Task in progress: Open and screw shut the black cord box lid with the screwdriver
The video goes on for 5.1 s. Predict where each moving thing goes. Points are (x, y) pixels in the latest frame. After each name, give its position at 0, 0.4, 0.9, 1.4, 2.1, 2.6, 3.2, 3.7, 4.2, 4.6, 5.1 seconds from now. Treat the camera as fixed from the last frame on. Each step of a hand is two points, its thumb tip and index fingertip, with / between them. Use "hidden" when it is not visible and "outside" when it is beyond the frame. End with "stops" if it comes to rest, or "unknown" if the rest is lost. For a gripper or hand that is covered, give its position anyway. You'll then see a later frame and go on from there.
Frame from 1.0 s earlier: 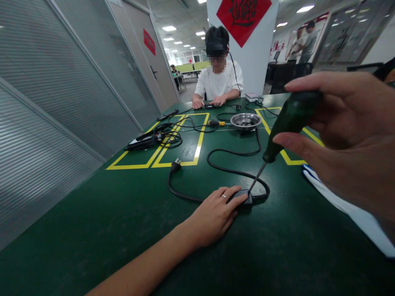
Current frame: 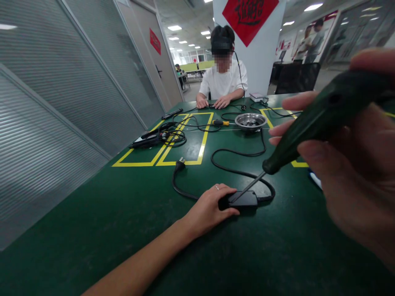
green-handled screwdriver: (284, 141) (272, 149) (258, 156) (232, 164) (245, 162) (249, 155) (314, 190) (321, 194) (326, 197) stops
black cord box lid: (242, 199) (242, 199) (242, 199) (243, 200) (243, 200) (242, 200) (241, 199) (218, 188) (223, 188) (225, 186) (273, 182)
black cord box base: (243, 208) (243, 208) (243, 208) (243, 209) (243, 209) (243, 209) (243, 208) (219, 196) (223, 196) (227, 194) (216, 197)
black power cord with circuit board: (259, 200) (258, 200) (259, 200) (259, 201) (259, 201) (259, 201) (258, 200) (233, 189) (237, 187) (242, 183) (218, 190)
left hand: (240, 214)/(240, 192) (240, 214)/(240, 192) (240, 214)/(240, 193) (240, 213)/(239, 196) (241, 215)/(239, 195) (241, 216)/(240, 193) (244, 213)/(243, 190) (223, 196)/(221, 184) (223, 196)/(221, 183) (229, 198)/(226, 180) (220, 197)/(219, 181)

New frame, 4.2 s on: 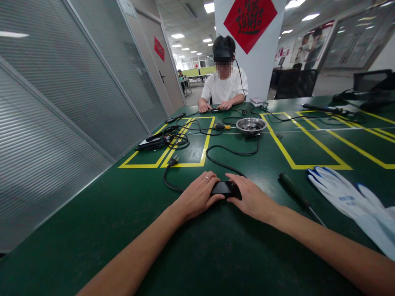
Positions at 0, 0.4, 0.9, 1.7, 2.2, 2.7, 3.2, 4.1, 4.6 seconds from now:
black cord box lid: (225, 188) (228, 186) (272, 183) (258, 178) (268, 178) stops
black cord box base: (226, 196) (229, 193) (219, 197) (219, 195) (232, 202) (250, 213) (248, 216) stops
black power cord with circuit board: (238, 187) (243, 184) (221, 191) (211, 177) (219, 184) (236, 198) (248, 209) stops
left hand: (226, 196)/(223, 184) (231, 198)/(228, 181) (223, 197)/(221, 182) (215, 181)/(211, 172) (223, 191)/(219, 179) (240, 209)/(235, 190) (243, 223)/(247, 194) (241, 221)/(249, 203) (242, 223)/(252, 203)
right hand: (230, 199)/(225, 176) (239, 193)/(235, 174) (279, 173)/(265, 174) (256, 183)/(254, 169) (242, 211)/(234, 206) (273, 210)/(264, 194) (279, 212)/(263, 202) (272, 215)/(256, 205) (277, 193)/(271, 179)

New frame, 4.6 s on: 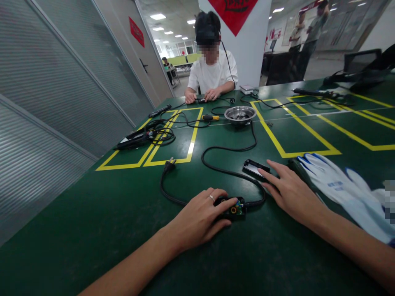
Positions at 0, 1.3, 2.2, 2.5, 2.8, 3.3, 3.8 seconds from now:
green-handled screwdriver: (309, 182) (309, 182) (309, 182) (309, 182) (307, 181) (328, 174) (336, 170)
black cord box lid: (257, 171) (224, 200) (236, 204) (239, 207) (234, 200) (229, 197) (227, 196)
black cord box base: (232, 214) (235, 216) (237, 213) (241, 216) (235, 208) (231, 206) (229, 204)
black power cord with circuit board: (234, 208) (240, 209) (251, 204) (251, 206) (244, 199) (241, 197) (240, 196)
left hand: (228, 222)/(239, 199) (229, 214)/(231, 191) (241, 223)/(240, 194) (242, 224)/(250, 194) (229, 214)/(242, 190) (232, 209)/(238, 185) (232, 209)/(234, 184)
right hand: (266, 186)/(260, 171) (253, 228)/(247, 203) (269, 201)/(263, 190) (288, 176)/(289, 163) (295, 180)/(302, 175) (324, 154)/(319, 151) (327, 166)/(335, 160)

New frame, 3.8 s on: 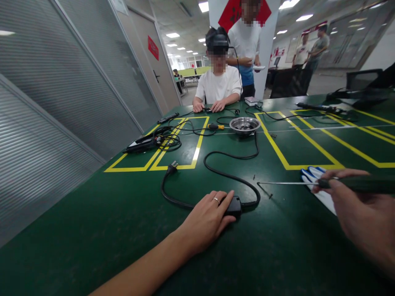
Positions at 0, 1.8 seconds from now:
green-handled screwdriver: (336, 183) (321, 204)
left hand: (234, 218)/(237, 192) (236, 218)/(237, 201)
right hand: (330, 180)/(338, 175) (340, 204)/(355, 195)

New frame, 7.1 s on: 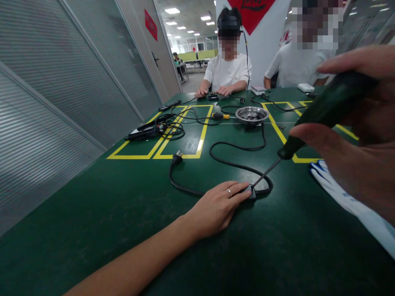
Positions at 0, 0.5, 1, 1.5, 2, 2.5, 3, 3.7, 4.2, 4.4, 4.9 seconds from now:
green-handled screwdriver: (307, 127) hidden hidden hidden hidden (321, 120) (298, 137) hidden hidden hidden hidden
left hand: (237, 206)/(255, 194) (237, 206)/(256, 194) (237, 206)/(256, 194) (238, 206)/(256, 194) (237, 206)/(255, 194) (238, 207)/(254, 193) (233, 207)/(234, 188) (234, 207)/(234, 187) (234, 208)/(234, 185) (234, 208)/(234, 187) (234, 208)/(234, 189)
right hand: (320, 126)/(338, 61) (294, 131)/(330, 66) (311, 132)/(330, 64) unknown

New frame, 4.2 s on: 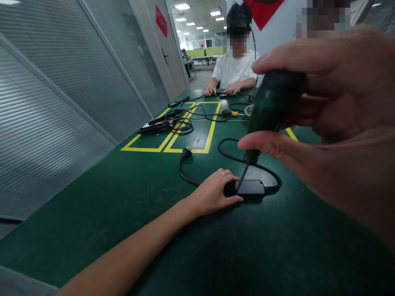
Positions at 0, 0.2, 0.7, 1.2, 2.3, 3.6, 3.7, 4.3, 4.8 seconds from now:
green-handled screwdriver: hidden hidden hidden hidden (358, 161) (309, 187) stops
black cord box lid: (249, 187) (249, 187) (249, 188) (249, 187) (249, 188) (231, 173) stops
black cord box base: (249, 197) (250, 197) (250, 196) (250, 196) (249, 197) (232, 180) stops
black power cord with circuit board: (267, 189) (267, 188) (267, 189) (266, 188) (268, 189) (247, 175) stops
left hand: (243, 201)/(243, 179) (243, 201)/(243, 181) (243, 201)/(243, 183) (243, 200)/(243, 183) (249, 205)/(246, 180) (228, 187)/(229, 170) (228, 186)/(228, 169) (229, 184)/(228, 171) (229, 188)/(228, 172)

